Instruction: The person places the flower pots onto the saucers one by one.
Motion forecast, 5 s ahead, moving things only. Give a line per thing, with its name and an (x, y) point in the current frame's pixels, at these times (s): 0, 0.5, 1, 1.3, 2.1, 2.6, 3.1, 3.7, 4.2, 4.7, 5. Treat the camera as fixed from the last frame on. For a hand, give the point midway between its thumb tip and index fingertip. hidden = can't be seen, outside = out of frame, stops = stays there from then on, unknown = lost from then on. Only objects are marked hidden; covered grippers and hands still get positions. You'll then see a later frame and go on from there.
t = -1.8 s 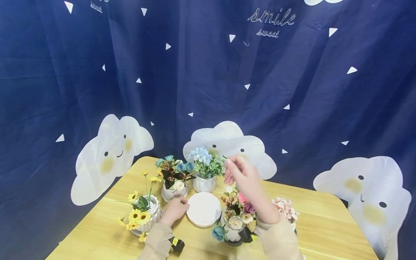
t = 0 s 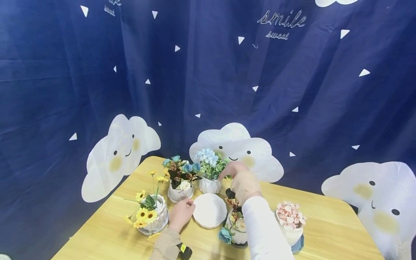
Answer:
right hand: (220, 179) (224, 184) (217, 185) (215, 184) (211, 179) (210, 176) (207, 174) (208, 174) (214, 172) (211, 170) (211, 171)

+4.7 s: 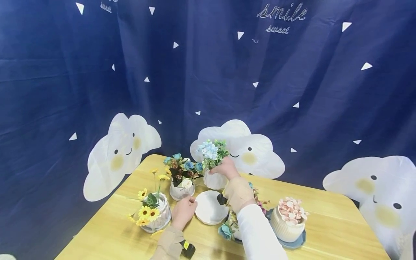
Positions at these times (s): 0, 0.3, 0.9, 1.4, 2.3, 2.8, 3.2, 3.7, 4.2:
white pot with light blue hydrangea: (214, 165) (213, 165) (210, 168) (209, 173) (209, 186) (209, 188) (208, 190) stops
right hand: (212, 167) (212, 169) (210, 171) (207, 175) (207, 187) (207, 190) (207, 191) (209, 191) (208, 194)

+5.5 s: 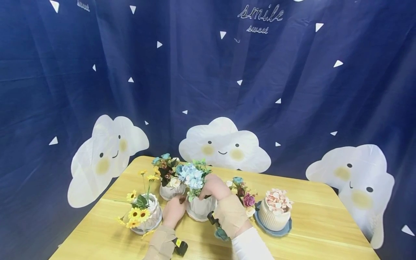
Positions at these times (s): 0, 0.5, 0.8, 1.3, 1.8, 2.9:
right hand: (201, 195) (206, 190) (211, 183) (228, 165) (269, 175) unknown

